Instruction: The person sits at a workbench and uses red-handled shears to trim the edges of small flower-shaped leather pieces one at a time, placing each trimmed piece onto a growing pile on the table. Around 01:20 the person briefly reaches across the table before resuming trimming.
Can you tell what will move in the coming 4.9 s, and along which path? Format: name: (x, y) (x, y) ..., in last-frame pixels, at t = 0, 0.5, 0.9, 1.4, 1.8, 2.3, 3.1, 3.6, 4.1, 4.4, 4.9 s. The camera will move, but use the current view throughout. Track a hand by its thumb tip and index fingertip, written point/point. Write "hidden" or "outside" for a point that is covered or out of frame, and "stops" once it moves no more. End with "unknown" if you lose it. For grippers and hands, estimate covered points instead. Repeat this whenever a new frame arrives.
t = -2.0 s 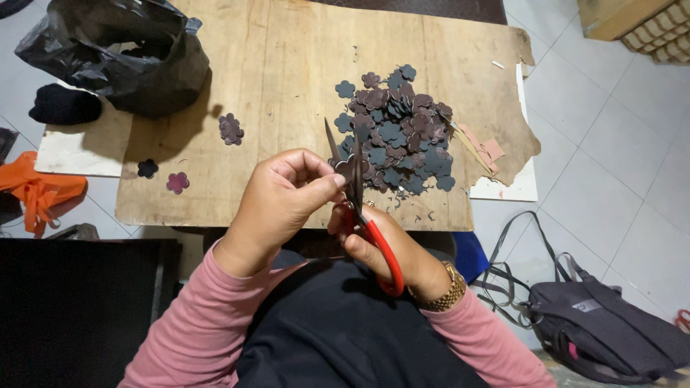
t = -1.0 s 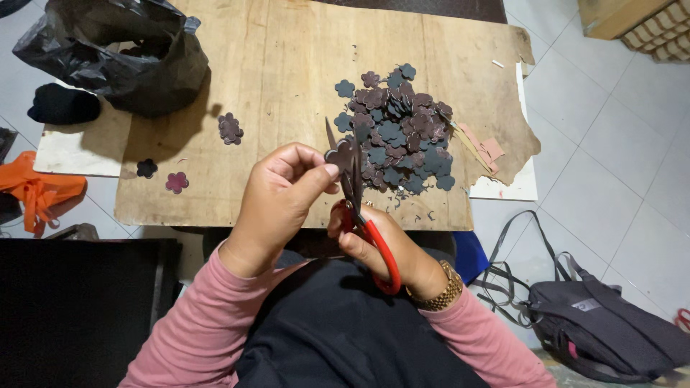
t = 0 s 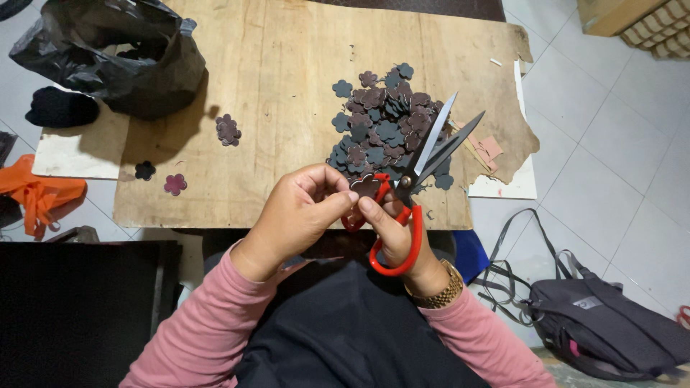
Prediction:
red-handled shears: (405, 184) (400, 178) (385, 164) (381, 153) (376, 150) (366, 142) (359, 140) (354, 132) (349, 124) (329, 99) (318, 78)
dark brown leather flower piece: (365, 188) (357, 182) (343, 171) (335, 160) (332, 156) (323, 148) (316, 147) (307, 139) (298, 133) (267, 104) (213, 56)
left hand: (352, 195)/(350, 197) (345, 190)/(343, 191) (336, 177)/(337, 176) (328, 163)/(332, 167) (324, 159)/(328, 164) (314, 151)/(319, 153) (304, 150)/(307, 152) (292, 141)/(296, 143) (285, 135)/(287, 138) (249, 106)/(255, 111) (192, 52)/(210, 65)
right hand: (366, 202)/(354, 202) (358, 195)/(347, 193) (343, 186)/(333, 184) (341, 176)/(328, 177) (336, 175)/(323, 174) (326, 167)/(313, 169) (318, 167)/(306, 165) (310, 160)/(296, 158) (301, 153)/(292, 160) (270, 129)/(259, 139) (258, 119)/(253, 129)

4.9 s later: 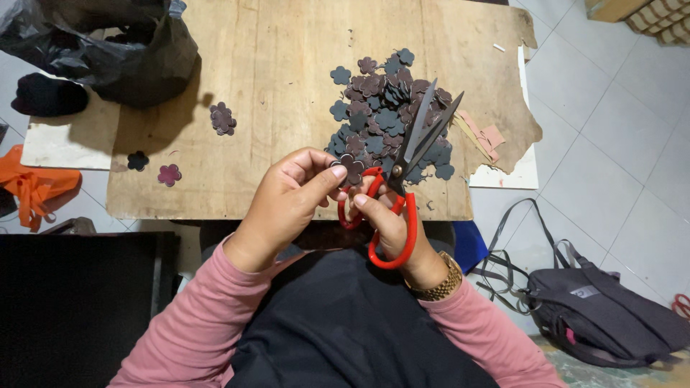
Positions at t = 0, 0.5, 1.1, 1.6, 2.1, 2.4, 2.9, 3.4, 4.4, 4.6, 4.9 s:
red-handled shears: (397, 174) (351, 157) (348, 184) (345, 186) (345, 183) (344, 180) (359, 178) (356, 185) stops
dark brown leather flower piece: (347, 169) (305, 116) (328, 147) (332, 149) (329, 148) (327, 147) (346, 145) (339, 145) (344, 151) (344, 151) (332, 132)
left hand: (339, 169)/(343, 172) (294, 119)/(295, 115) (320, 149)/(315, 133) (327, 153)/(313, 135) (326, 154)/(311, 138) (326, 154)/(308, 137) (345, 158)/(348, 160) (333, 156)/(334, 160) (337, 160)/(337, 162) (338, 158)/(336, 159) (326, 142)/(324, 141)
right hand: (362, 196)/(357, 199) (318, 196)/(313, 179) (323, 219)/(320, 183) (323, 217)/(321, 189) (330, 204)/(332, 203) (337, 199)/(334, 205) (355, 194)/(348, 208) (355, 214)/(341, 208) (364, 208)/(352, 217) (361, 210)/(350, 216) (358, 213)/(346, 210)

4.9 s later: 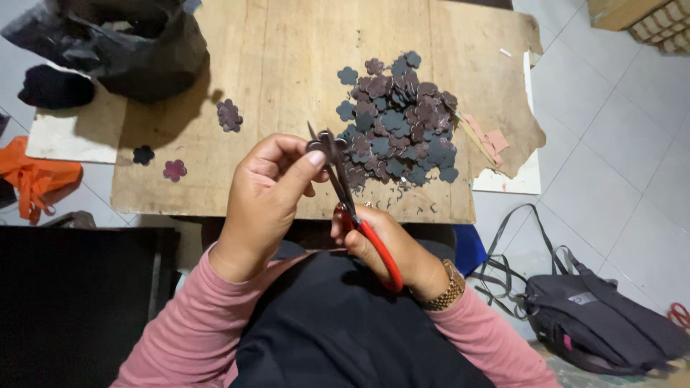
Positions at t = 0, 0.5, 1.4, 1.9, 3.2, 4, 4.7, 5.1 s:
red-handled shears: (348, 205) (399, 157) (429, 122) (415, 138) (351, 189) (349, 191) (344, 188) (343, 186)
dark brown leather flower piece: (326, 148) (345, 151) (318, 154) (333, 154) (325, 152) stops
left hand: (317, 159)/(316, 157) (330, 160)/(330, 151) (313, 158)/(325, 161) (330, 161)/(337, 165) (323, 157)/(319, 151) (330, 155)/(321, 156) stops
right hand: (351, 240)/(339, 232) (353, 177)/(343, 173) (376, 145)/(370, 150) (359, 159)/(353, 162) (335, 235)/(323, 199) (327, 227)/(316, 198) (335, 211)/(316, 206) (337, 209)/(322, 215)

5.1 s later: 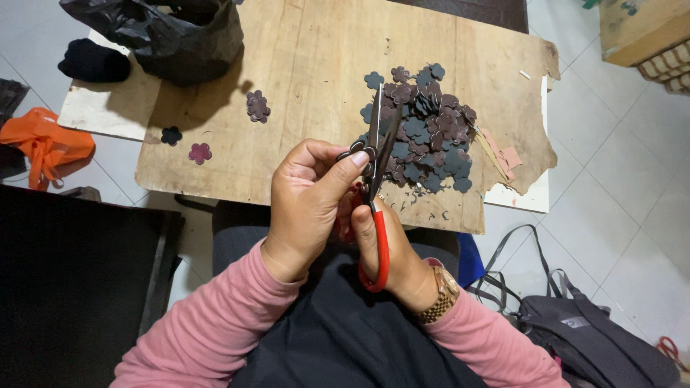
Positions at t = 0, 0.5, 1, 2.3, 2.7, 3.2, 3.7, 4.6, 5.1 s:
dark brown leather flower piece: (358, 156) (350, 153) (343, 149) (331, 145) (329, 140) (327, 139) (328, 143) (333, 149) (335, 147)
left hand: (358, 159)/(346, 161) (353, 157)/(346, 153) (348, 155)/(340, 149) (332, 151)/(324, 126) (329, 145)/(319, 119) (328, 144)/(314, 116) (328, 150)/(309, 115) (334, 156)/(318, 122) (335, 153)/(325, 126)
right hand: (363, 213)/(341, 217) (363, 217)/(346, 225) (360, 216)/(348, 229) (355, 224)/(350, 239) (354, 222)/(351, 237) (351, 225)/(346, 235) (355, 229)/(349, 236) (356, 224)/(350, 231) (361, 228)/(353, 226)

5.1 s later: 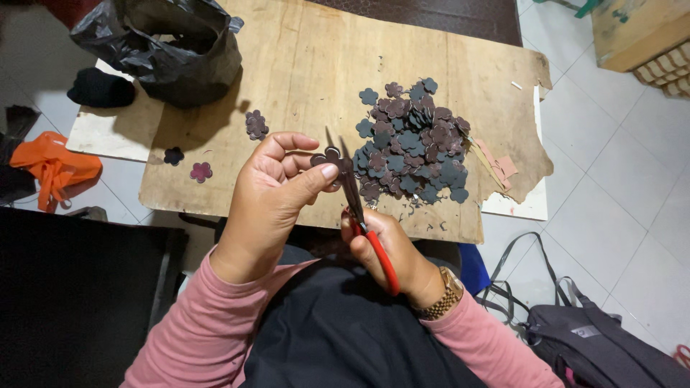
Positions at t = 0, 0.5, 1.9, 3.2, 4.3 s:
red-handled shears: (355, 205) (420, 197) (453, 195) (427, 181) (446, 179)
dark brown leather flower piece: (328, 164) (367, 192) (385, 193) (391, 178) (394, 185)
left hand: (328, 169)/(317, 144) (361, 197)/(359, 185) (381, 195)/(378, 187) (390, 185)/(396, 182) (388, 192)/(395, 187)
right hand: (356, 242)/(350, 239) (379, 213)/(368, 210) (399, 200)/(406, 192) (396, 198)/(385, 196) (402, 193)/(395, 186)

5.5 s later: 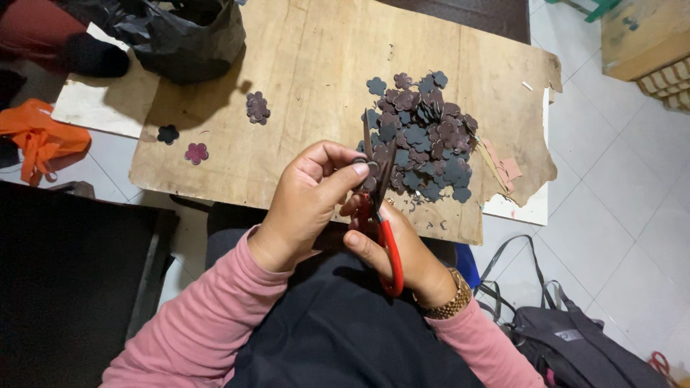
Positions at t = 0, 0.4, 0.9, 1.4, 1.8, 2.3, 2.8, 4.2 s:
red-handled shears: (376, 204) (378, 204) (378, 207) (384, 206) (398, 200) (421, 202) (395, 206) (415, 196)
dark brown leather flower piece: (365, 172) (370, 178) (369, 184) (375, 187) (375, 190) (382, 196) (358, 185) (356, 187)
left hand: (361, 169)/(361, 162) (367, 179)/(361, 175) (368, 186)/(360, 179) (369, 188)/(365, 177) (370, 189)/(367, 180) (374, 195)/(374, 180) (351, 187)/(353, 180) (351, 183)/(352, 178)
right hand: (349, 239)/(347, 204) (352, 240)/(350, 206) (352, 240)/(349, 213) (367, 232)/(355, 212) (375, 221)/(365, 205) (380, 216)/(371, 199) (362, 215)/(362, 215) (374, 208)/(373, 212)

